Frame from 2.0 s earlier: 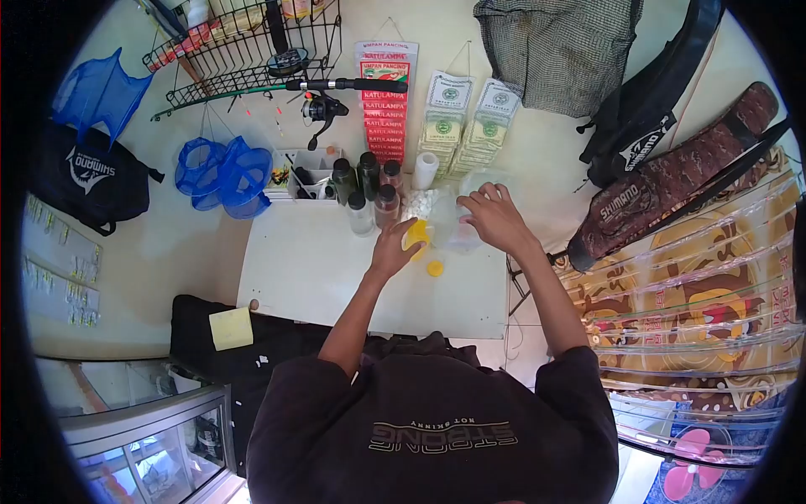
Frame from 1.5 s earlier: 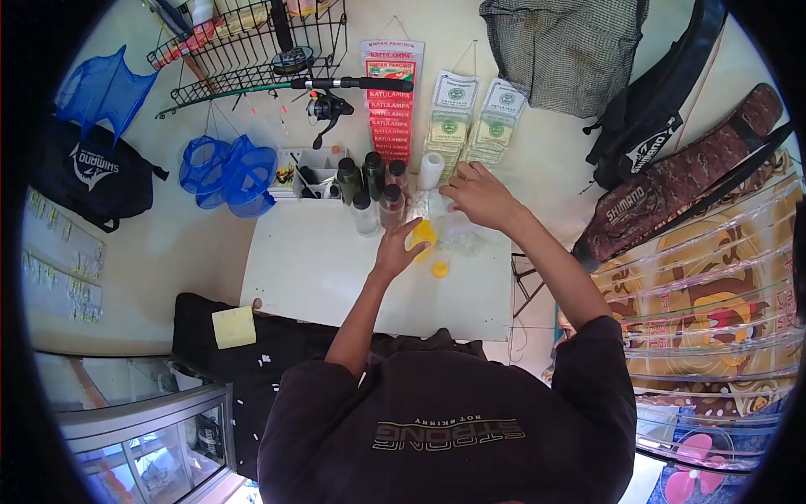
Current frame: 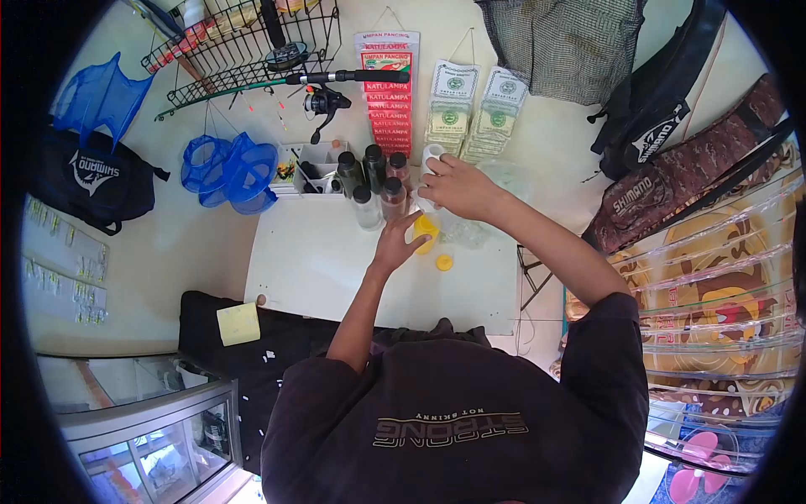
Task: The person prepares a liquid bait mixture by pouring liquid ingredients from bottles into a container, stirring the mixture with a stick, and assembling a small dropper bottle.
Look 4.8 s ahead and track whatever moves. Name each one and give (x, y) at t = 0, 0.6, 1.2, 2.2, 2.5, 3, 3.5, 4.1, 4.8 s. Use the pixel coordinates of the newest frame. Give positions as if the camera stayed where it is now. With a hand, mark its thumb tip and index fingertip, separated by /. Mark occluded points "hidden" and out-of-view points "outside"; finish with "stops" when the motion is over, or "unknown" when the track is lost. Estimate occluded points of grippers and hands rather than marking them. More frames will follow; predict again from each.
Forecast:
clear plastic measuring jug: (440, 199) (442, 200) (417, 190) (356, 255) (345, 247) (349, 253) stops
yellow nozzle cap: (443, 262) (443, 262) (443, 262) (443, 262) (440, 264) (442, 260) (439, 228) (434, 226) (432, 225)
left hand: (429, 239)/(419, 211) (429, 239)/(420, 210) (388, 221)/(374, 186) (337, 257)/(326, 226) (379, 251)/(376, 225) (427, 239)/(418, 206) (441, 246)/(432, 216) (435, 247)/(426, 213) (428, 243)/(424, 214)
right hand: (437, 200)/(428, 194) (451, 204)/(441, 191) (448, 205)/(453, 184) (373, 269)/(380, 254) (435, 265)/(439, 257) (447, 262)/(448, 253) (448, 225)/(446, 217) (444, 237)/(435, 219) (433, 233)/(442, 204)

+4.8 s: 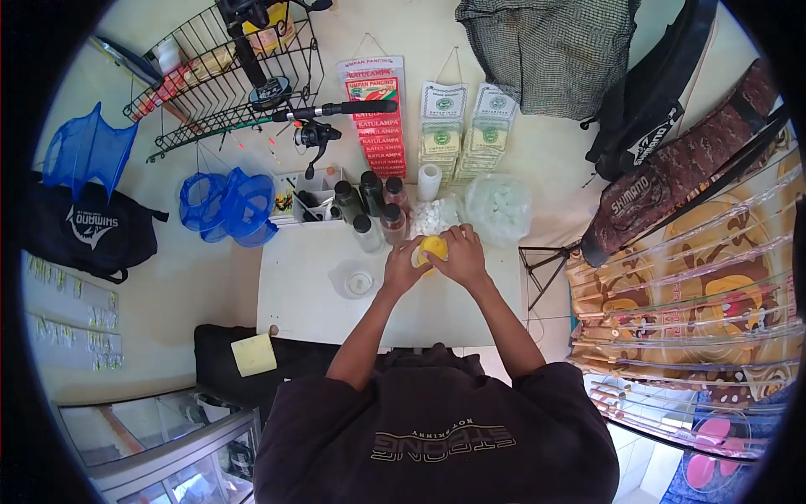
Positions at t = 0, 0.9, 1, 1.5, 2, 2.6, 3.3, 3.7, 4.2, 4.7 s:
left hand: (431, 266)/(425, 237) (429, 268)/(425, 237) (430, 268)/(427, 238) (430, 269)/(426, 239) (432, 270)/(427, 239) (431, 268)/(425, 240) (428, 266)/(423, 241) (430, 270)/(423, 234) (457, 250)/(448, 209) (495, 232)/(496, 212)
right hand: (435, 257)/(441, 227) (428, 257)/(436, 234) (430, 262)/(437, 239) (426, 262)/(433, 239) (430, 261)/(431, 241) (429, 261)/(437, 239) (425, 254)/(439, 238) (426, 260)/(444, 236) (466, 246)/(477, 230) (513, 230)/(520, 214)

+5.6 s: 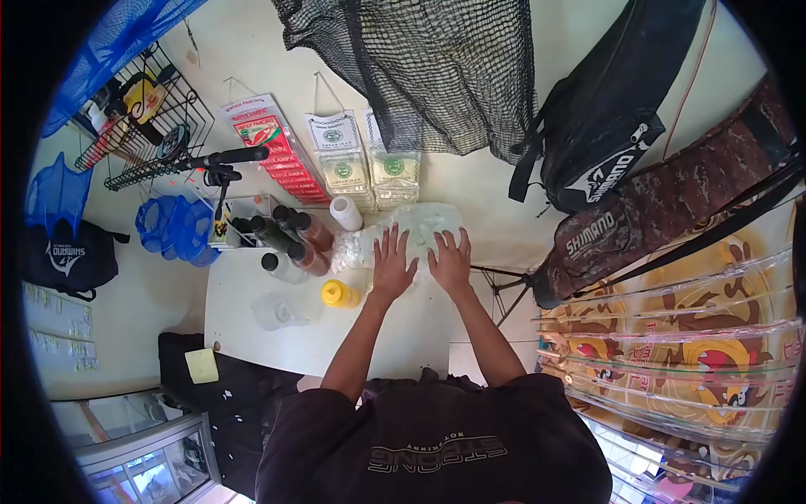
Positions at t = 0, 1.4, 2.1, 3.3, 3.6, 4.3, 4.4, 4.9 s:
yellow squeeze bottle: (341, 295) (341, 295) (335, 297) (352, 279) (349, 272) (341, 270) stops
yellow nozzle cap: (332, 292) (332, 292) (332, 292) (307, 289) (304, 292) stops
small clear dropper bottle: hidden (418, 264) (305, 282) (303, 293) stops
left hand: (415, 261)/(405, 230) (413, 277)/(416, 255) (309, 290)/(304, 271) (304, 304)/(301, 284) stops
right hand: (430, 251)/(437, 233) (420, 274)/(421, 261) (328, 313)/(354, 271) (344, 285)/(325, 269) (341, 284)/(317, 270) (332, 283)/(311, 270) stops

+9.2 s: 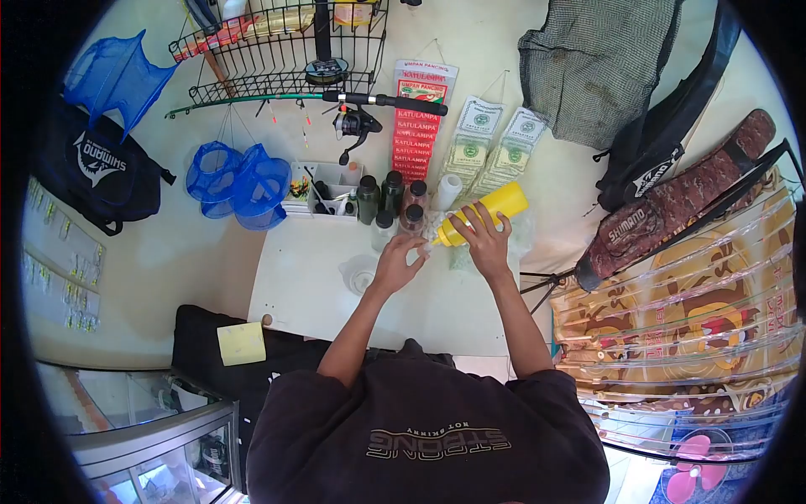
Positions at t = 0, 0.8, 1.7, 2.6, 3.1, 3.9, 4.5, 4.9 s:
yellow squeeze bottle: (485, 213) (486, 212) (484, 211) (439, 243) (437, 246) (443, 246) (475, 217) (482, 203)
right hand: (469, 230)/(453, 217) (469, 230)/(452, 216) (468, 229)/(452, 217) (430, 253)/(448, 226) (434, 264)/(457, 231) (433, 258)/(452, 225) (458, 231)/(454, 209) (466, 218)/(452, 204)

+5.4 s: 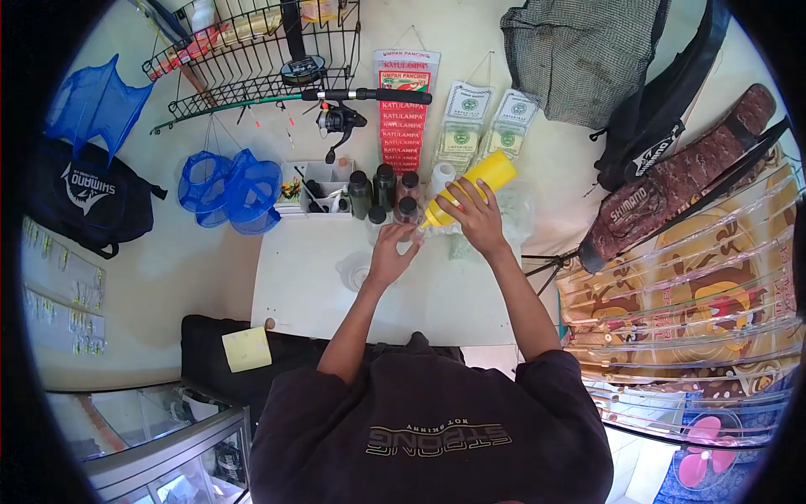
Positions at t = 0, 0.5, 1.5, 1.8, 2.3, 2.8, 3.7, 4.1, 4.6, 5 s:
yellow squeeze bottle: (475, 185) (473, 184) (480, 192) (460, 224) (436, 237) stops
yellow nozzle cap: (435, 215) (434, 218) (439, 213) (463, 206) (441, 225) stops
small clear dropper bottle: (418, 234) (418, 237) (417, 233) (413, 234) (410, 240) (430, 254) (496, 270) (502, 267) hidden hidden
left hand: (420, 243)/(415, 227) (420, 244)/(415, 227) (419, 243)/(414, 226) (415, 244)/(411, 226) (412, 250)/(408, 233) (429, 262)/(427, 248) (477, 278)/(476, 259) (481, 265)/(481, 249) (477, 258)/(477, 242) (475, 259)/(476, 246)
right hand: (460, 208)/(439, 197) (459, 208)/(439, 199) (467, 209)/(451, 195) (451, 226)/(474, 199) (427, 246)/(445, 216) (444, 258)/(455, 234) (494, 274)/(496, 269) (500, 272)/(502, 266) (494, 260)/(489, 252) (486, 257)/(485, 253)

